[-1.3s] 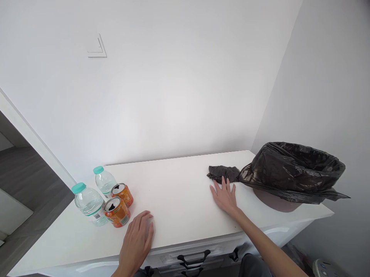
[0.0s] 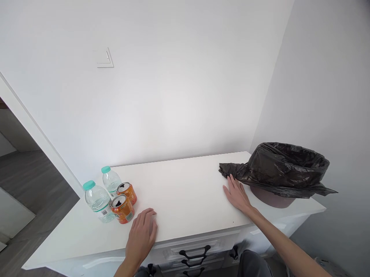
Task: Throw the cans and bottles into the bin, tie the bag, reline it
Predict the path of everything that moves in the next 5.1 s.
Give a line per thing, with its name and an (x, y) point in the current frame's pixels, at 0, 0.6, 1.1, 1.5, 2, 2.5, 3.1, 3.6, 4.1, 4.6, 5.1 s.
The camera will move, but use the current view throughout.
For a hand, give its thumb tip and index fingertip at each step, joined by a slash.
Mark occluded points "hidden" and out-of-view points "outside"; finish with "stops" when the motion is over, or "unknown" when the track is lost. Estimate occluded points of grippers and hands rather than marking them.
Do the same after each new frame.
small mauve bin: (280, 182) (280, 184) (202, 193) (190, 189) stops
black bin liner: (286, 168) (285, 170) (199, 180) (189, 176) (189, 176) (189, 176) (189, 176) (189, 176) (190, 168) (189, 175) (188, 179)
clear plastic bottle with teal cap: (99, 202) (99, 202) (99, 202) (99, 202) (100, 205) (108, 155) (187, 168) (186, 178) stops
left hand: (153, 222)/(156, 215) (151, 225)/(154, 219) (151, 225)/(155, 219) (128, 237)/(130, 228) (94, 191)/(91, 185) (112, 149)/(103, 129) (192, 161)/(189, 156) (186, 161)/(185, 157) (170, 146)/(182, 160) (166, 177)/(164, 183) (157, 186)/(152, 176)
right hand: (225, 187)/(228, 178) (279, 174)/(280, 169) (201, 189)/(204, 186) (222, 189)/(220, 179) (229, 195)/(227, 194) (229, 196)/(227, 195) (229, 194)/(227, 194) (227, 184)/(224, 170) (221, 182)/(219, 185) (215, 205)/(210, 206) (214, 216)/(210, 215)

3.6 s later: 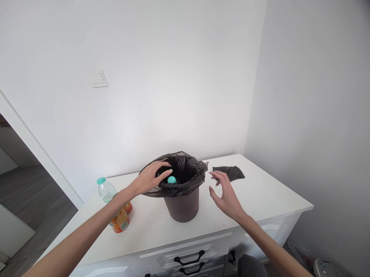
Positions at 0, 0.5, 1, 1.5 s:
black bin liner: (178, 175) (178, 175) (180, 182) (179, 186)
left hand: (171, 170)/(172, 166) (158, 157)/(171, 168) (156, 186)/(156, 191) (148, 195)/(144, 185)
right hand: (211, 189)/(208, 176) (203, 188)/(201, 190) (204, 210)/(198, 211) (203, 221)/(199, 220)

